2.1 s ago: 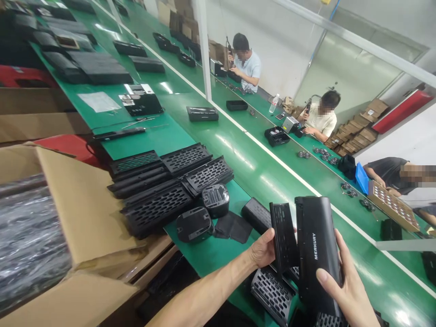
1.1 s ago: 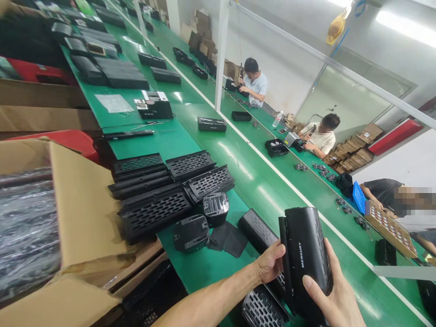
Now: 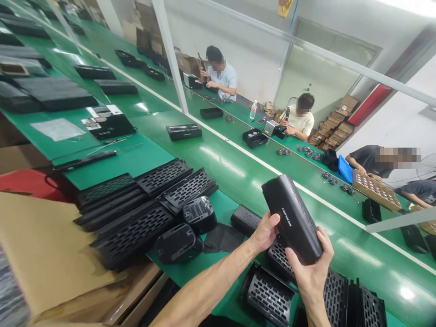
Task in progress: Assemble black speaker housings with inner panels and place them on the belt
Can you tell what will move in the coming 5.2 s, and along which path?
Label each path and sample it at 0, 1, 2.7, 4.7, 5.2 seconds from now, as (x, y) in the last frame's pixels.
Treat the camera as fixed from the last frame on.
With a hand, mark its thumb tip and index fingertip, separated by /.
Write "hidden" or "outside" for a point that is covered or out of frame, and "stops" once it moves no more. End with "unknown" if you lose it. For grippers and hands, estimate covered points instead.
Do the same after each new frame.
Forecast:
black speaker housing with logo: (292, 219) (307, 230) (289, 253) hidden hidden
left hand: (280, 217)/(289, 210) (279, 220)/(283, 186) (266, 234)/(267, 221) (245, 268)/(235, 277) (235, 245)/(232, 248)
right hand: (290, 246)/(317, 231) (338, 262)/(348, 228) (315, 254)/(311, 242) unknown

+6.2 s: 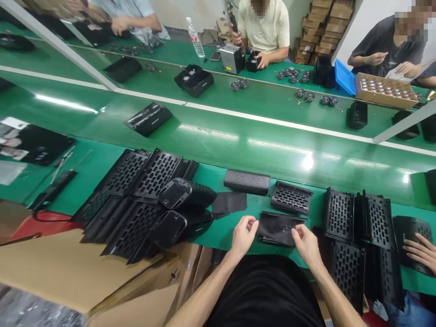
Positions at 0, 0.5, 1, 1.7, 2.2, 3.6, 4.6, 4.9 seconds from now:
curved black grille panel: (281, 229) (282, 230) (281, 228) (284, 225) (285, 227) (280, 218) (276, 218) (275, 217)
black mesh fabric sheet: (278, 229) (282, 232) (280, 228) (283, 225) (285, 228) (278, 219) (273, 219) (273, 218)
left hand: (256, 222)/(256, 225) (265, 224)/(261, 230) (261, 224)/(254, 225) (261, 215)/(255, 220) (257, 225)/(255, 220) (254, 220)/(252, 216) (248, 216)/(247, 218) (248, 217)/(246, 218)
right hand: (291, 229)/(292, 234) (301, 230)/(303, 231) (301, 223)/(301, 227) (310, 218)/(308, 220) (316, 223)/(315, 220) (307, 211)/(305, 209) (303, 206)/(303, 208) (301, 206)/(303, 205)

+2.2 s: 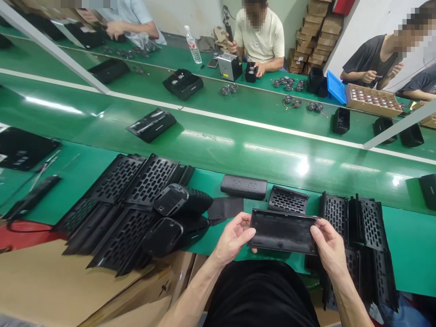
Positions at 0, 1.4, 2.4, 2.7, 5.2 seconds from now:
curved black grille panel: (283, 232) (278, 223) (274, 223) (273, 221) (234, 231)
black mesh fabric sheet: (283, 233) (277, 224) (272, 224) (271, 222) (233, 231)
left hand: (256, 230)/(254, 225) (252, 225)/(250, 221) (247, 221)/(245, 223) (247, 222)/(245, 223) (203, 222)/(245, 203)
right hand: (313, 227)/(311, 224) (304, 215)/(302, 213) (300, 210)/(300, 212) (298, 210)/(300, 209) unknown

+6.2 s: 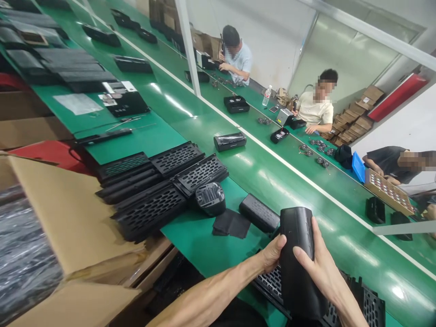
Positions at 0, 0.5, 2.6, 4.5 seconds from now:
black speaker housing with logo: (300, 261) (307, 239) (337, 251) (316, 261)
curved black grille panel: (282, 263) hidden hidden (292, 273)
left hand: (283, 238)/(305, 234) (289, 227)/(300, 218) (294, 222)/(294, 190) (282, 244)/(281, 216)
right hand: (297, 245)/(314, 218) (306, 269)/(341, 243) (331, 272)/(352, 247) (320, 278)/(326, 255)

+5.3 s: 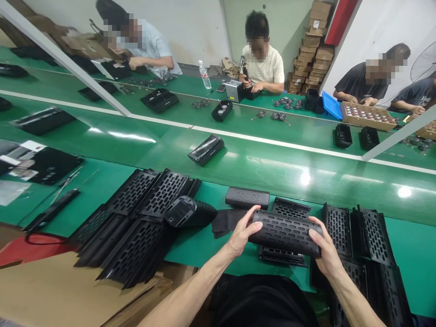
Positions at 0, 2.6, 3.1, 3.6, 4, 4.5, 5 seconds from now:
black speaker housing with logo: (285, 233) (351, 175) (345, 176) (332, 176) stops
curved black grille panel: (285, 235) (354, 174) hidden hidden hidden (335, 175) (335, 175)
black mesh fabric sheet: (228, 221) (228, 221) (228, 221) (231, 218) (239, 230) (246, 236) (252, 238)
left hand: (260, 222)/(261, 207) (251, 226)/(250, 229) (220, 232)/(223, 240) (236, 220)/(237, 223) (242, 237)/(243, 244) (243, 251)/(244, 257) (250, 250)/(247, 239)
right hand: (311, 228)/(310, 218) (363, 181)/(363, 186) unknown

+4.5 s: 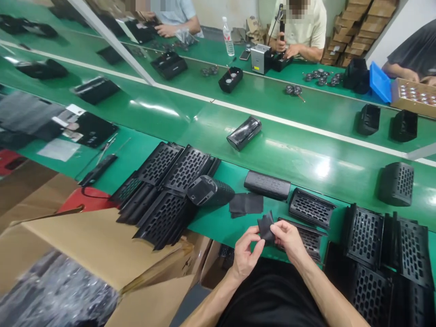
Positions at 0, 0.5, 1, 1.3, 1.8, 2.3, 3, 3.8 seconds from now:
black mesh fabric sheet: (266, 227) (272, 229) (283, 248) (298, 243) (299, 243) (298, 249) (303, 239) (303, 230)
curved black grille panel: (305, 242) (305, 242) (305, 242) (305, 242) (301, 240) (301, 246) (306, 239) (306, 228)
left hand: (262, 241)/(261, 246) (268, 240)/(265, 228) (266, 239)/(265, 233) (278, 230)/(275, 232) (282, 235)/(277, 237) (280, 235)/(268, 238) (280, 231)/(274, 229) (280, 225)/(276, 220)
right hand: (271, 225)/(272, 232) (275, 229)/(276, 222) (292, 240)/(293, 241) (319, 242)/(322, 243) (317, 245)/(319, 249) (316, 242)/(321, 250) (326, 236)/(324, 240) (329, 227)/(324, 229)

